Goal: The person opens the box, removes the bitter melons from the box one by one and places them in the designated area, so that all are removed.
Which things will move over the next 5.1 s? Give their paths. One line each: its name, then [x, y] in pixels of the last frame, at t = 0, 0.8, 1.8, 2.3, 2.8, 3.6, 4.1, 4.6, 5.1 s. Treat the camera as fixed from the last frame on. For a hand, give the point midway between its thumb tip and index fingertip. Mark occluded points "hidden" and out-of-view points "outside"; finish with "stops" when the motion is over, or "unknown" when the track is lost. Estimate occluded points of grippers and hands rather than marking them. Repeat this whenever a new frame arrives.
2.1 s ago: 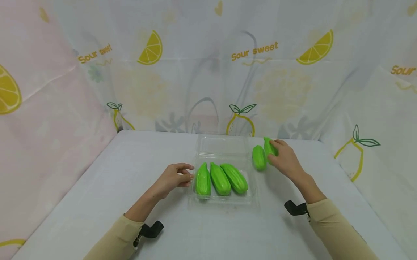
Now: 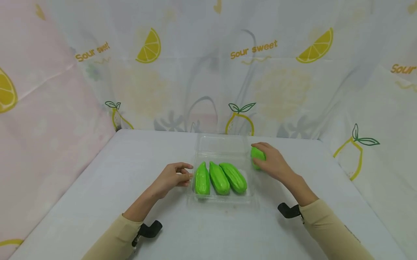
green bitter melon: [235, 178] [235, 178] [232, 176] [232, 171] [236, 165] [246, 157] [253, 155] [262, 153] [274, 151]
right hand: [250, 152] [231, 167] [225, 175] [227, 170] [230, 165] [242, 156] [249, 153] [259, 152] [271, 149]

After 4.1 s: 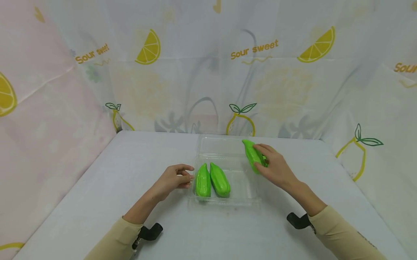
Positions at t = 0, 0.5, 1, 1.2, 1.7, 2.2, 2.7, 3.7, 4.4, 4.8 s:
green bitter melon: [254, 157] [263, 155] [275, 152] [278, 153] [285, 155] [284, 158] stops
right hand: [250, 155] [260, 153] [272, 150] [275, 151] [282, 153] [281, 155] [280, 156] [280, 154] [263, 153] [247, 157]

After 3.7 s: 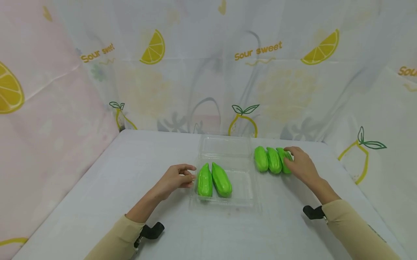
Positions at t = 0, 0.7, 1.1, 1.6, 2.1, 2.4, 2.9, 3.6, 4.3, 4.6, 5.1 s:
green bitter melon: [222, 181] [222, 181] [222, 181] [222, 181] [222, 181] [220, 181] [220, 181] [223, 180] [229, 173] [232, 168] [239, 162]
right hand: [282, 155] [265, 154] [249, 158] [235, 166] [219, 175] [214, 179] [214, 182] [218, 180] [224, 175] [227, 171] [234, 164]

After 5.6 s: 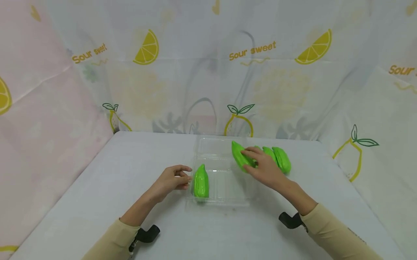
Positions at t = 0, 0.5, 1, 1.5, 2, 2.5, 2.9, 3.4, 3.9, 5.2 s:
green bitter melon: [243, 157] [255, 154] [265, 153] [275, 152] [287, 151] [291, 154] [294, 156] [294, 158] [294, 158] hidden
right hand: [238, 159] [250, 155] [263, 155] [273, 154] [285, 152] unknown

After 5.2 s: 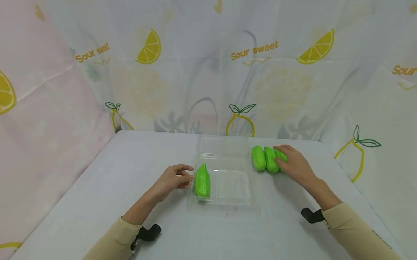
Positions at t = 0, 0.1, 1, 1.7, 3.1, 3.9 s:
right hand: [273, 153] [270, 154] [243, 160] [218, 168] [199, 179] [197, 177]

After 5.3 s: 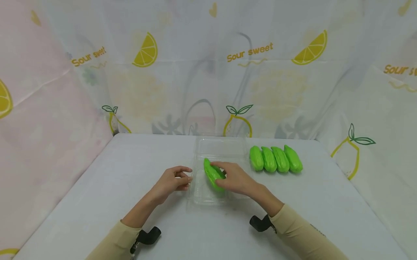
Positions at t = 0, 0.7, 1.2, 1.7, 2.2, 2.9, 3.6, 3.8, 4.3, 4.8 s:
green bitter melon: [214, 176] [227, 170] [236, 166] [244, 159] [251, 156] [264, 153] [280, 152] [285, 151] [297, 149] [306, 151]
right hand: [209, 173] [222, 168] [232, 164] [240, 157] [248, 153] [262, 150] [277, 148] [281, 147] [294, 147] [303, 150]

